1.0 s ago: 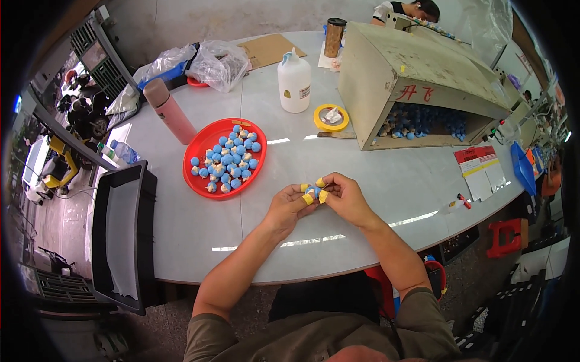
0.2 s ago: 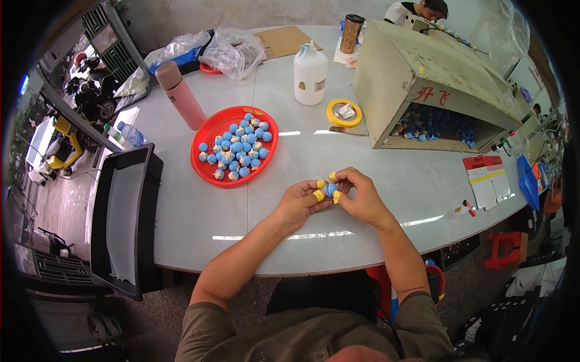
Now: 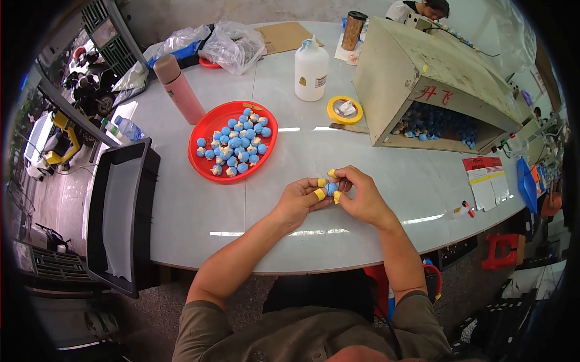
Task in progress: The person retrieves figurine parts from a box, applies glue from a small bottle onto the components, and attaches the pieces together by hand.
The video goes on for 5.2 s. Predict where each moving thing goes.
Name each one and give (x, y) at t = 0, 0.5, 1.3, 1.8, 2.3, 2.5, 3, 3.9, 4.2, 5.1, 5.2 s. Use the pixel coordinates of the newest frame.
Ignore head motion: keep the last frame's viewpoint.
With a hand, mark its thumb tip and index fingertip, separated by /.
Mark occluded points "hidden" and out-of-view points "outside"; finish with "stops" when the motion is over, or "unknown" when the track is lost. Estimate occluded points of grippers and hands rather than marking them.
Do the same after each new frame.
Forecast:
small blue and cream figurine: (332, 188) (332, 191) (333, 193) (327, 188) (323, 193) (324, 194) (324, 194) (327, 197) (327, 197) (321, 180) (322, 180)
left hand: (326, 189)/(329, 182) (328, 191)/(331, 187) (330, 193)/(332, 188) (322, 183)/(327, 185) (318, 184)/(321, 189) (320, 185)/(322, 189) (321, 185)/(324, 188) (324, 188)/(326, 191) (324, 188)/(326, 191) (317, 177)/(317, 176) (317, 178)/(318, 176)
right hand: (342, 192)/(335, 175) (344, 196)/(336, 177) (344, 196)/(336, 178) (331, 191)/(331, 188) (328, 183)/(330, 192) (329, 184)/(332, 193) (328, 184)/(331, 195) (332, 185)/(337, 195) (332, 185)/(337, 195) (331, 182)/(327, 178) (331, 181)/(328, 176)

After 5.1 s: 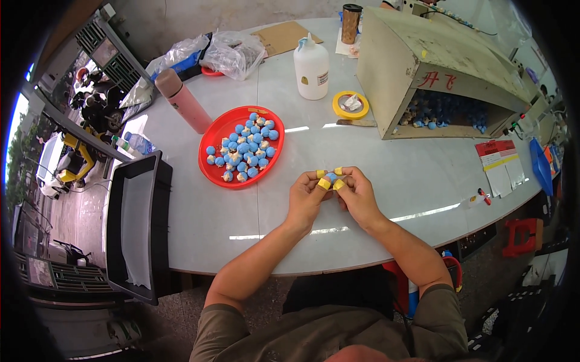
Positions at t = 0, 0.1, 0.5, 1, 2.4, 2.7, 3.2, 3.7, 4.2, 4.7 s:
left hand: (326, 175)/(326, 174) (326, 177)/(327, 174) (329, 182)/(331, 177) (330, 189)/(331, 184) (331, 186)/(334, 184) (334, 190)/(335, 186) (332, 191)/(334, 186) (332, 189)/(334, 184) (330, 188)/(331, 185) (245, 151)/(255, 140)
right hand: (340, 179)/(336, 176) (341, 178)/(337, 174) (341, 180)/(338, 177) (343, 190)/(338, 185) (343, 186)/(340, 183) (345, 189)/(341, 185) (345, 189)/(341, 185) (345, 190)/(341, 185) (340, 189)/(338, 185) (349, 168)/(347, 159)

